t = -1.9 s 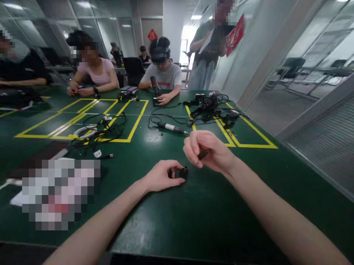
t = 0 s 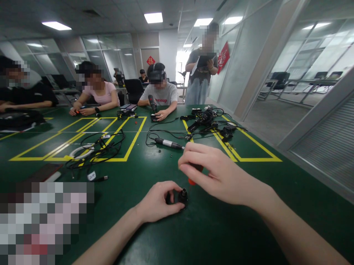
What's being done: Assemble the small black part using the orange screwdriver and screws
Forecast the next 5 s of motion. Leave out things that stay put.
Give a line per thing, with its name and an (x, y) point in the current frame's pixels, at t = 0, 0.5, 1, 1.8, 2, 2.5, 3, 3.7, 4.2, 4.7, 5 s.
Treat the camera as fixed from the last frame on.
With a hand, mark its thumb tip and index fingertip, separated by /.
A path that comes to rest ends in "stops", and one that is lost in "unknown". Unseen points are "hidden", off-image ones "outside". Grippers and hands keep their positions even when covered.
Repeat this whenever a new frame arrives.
orange and black screwdriver: (193, 179) (199, 176) (200, 173) (198, 167) (194, 168) (204, 165) (208, 164) (202, 172) (204, 169) (205, 163) (205, 168)
left hand: (182, 207)/(182, 198) (183, 207)/(183, 198) (183, 205)/(184, 199) (182, 202)/(180, 199) (185, 203)/(185, 195) (187, 206)/(178, 203) (189, 207)/(186, 196) (192, 210)/(186, 198) (191, 207)/(186, 197) (190, 207)/(186, 198) (178, 191)/(187, 186)
right hand: (182, 166)/(184, 175) (201, 175)/(197, 178) (195, 167)/(202, 180) (194, 155)/(196, 165) (182, 152)/(196, 178) (189, 149)/(209, 174) (191, 147)/(218, 175) (198, 156)/(201, 168) (198, 150)/(204, 171) (194, 140)/(207, 169) (197, 148)/(204, 166)

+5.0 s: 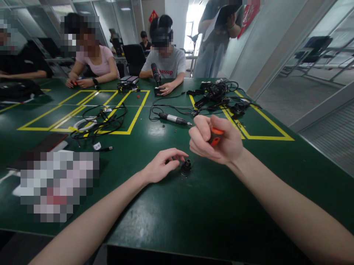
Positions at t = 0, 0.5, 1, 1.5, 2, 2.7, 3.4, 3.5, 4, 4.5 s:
orange and black screwdriver: (214, 138) (211, 138) (210, 134) (213, 137) (209, 141) (195, 144) (199, 142) (202, 144) (202, 145) (205, 143)
left hand: (180, 163)/(188, 159) (189, 172)/(189, 163) (188, 174)/(189, 166) (187, 173)/(188, 165) (185, 174)/(185, 168) (188, 174)/(184, 167) (188, 173)/(183, 167) (188, 174)/(183, 167) stops
right hand: (209, 115)/(213, 137) (207, 121)/(206, 138) (205, 115)/(206, 134) (208, 117)/(206, 137) (213, 118)/(201, 147) (180, 156)/(194, 157) (193, 160)/(192, 156) (195, 164)/(195, 159) (197, 166)/(196, 161) (194, 164)/(192, 156)

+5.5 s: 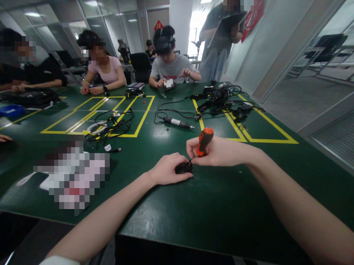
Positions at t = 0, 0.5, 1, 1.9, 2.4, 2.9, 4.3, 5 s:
right hand: (195, 163)/(195, 160) (190, 161)/(191, 158) (188, 160)/(192, 158) (196, 164)/(194, 160) (199, 165)/(198, 160) (198, 164)/(195, 157) (192, 164)/(199, 160) (196, 162)/(195, 158)

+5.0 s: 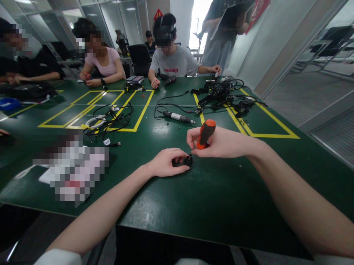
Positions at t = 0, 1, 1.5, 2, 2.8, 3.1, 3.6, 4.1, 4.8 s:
orange and black screwdriver: (204, 137) (204, 137) (212, 144) (219, 139) (208, 146) (214, 143) (210, 139) stops
left hand: (189, 169)/(185, 164) (189, 170)/(187, 164) (190, 169)/(190, 163) (190, 170)/(188, 164) (188, 169)/(188, 164) (189, 169)/(185, 165) (188, 169)/(182, 166) (186, 172)/(187, 162) (183, 160)/(188, 159)
right hand: (196, 156)/(195, 152) (194, 155)/(193, 150) (193, 159)/(202, 156) (197, 150)/(203, 151) (195, 155)/(197, 157) (198, 154)/(198, 152) stops

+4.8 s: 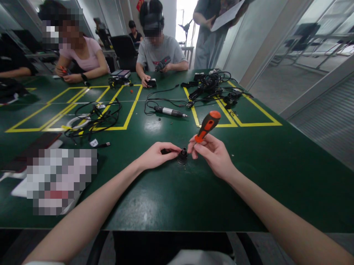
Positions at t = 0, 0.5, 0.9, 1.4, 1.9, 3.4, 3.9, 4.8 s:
orange and black screwdriver: (205, 130) (203, 131) (202, 131) (202, 133) (202, 132) (203, 130) (200, 130) (212, 133)
left hand: (178, 155)/(183, 154) (180, 163)/(182, 154) (184, 163)/(184, 153) stops

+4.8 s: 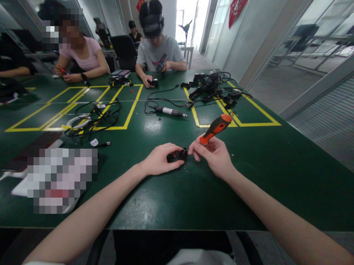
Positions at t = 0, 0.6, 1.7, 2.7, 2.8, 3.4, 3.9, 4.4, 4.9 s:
orange and black screwdriver: (212, 132) (202, 129) (204, 125) (200, 134) (199, 131) (205, 129) (209, 135) stops
right hand: (192, 145)/(194, 147) (193, 144)/(191, 144) (194, 144)/(192, 140) (190, 148)/(189, 150) (191, 146)/(188, 146) (192, 146)/(193, 145) (192, 147)/(193, 147) stops

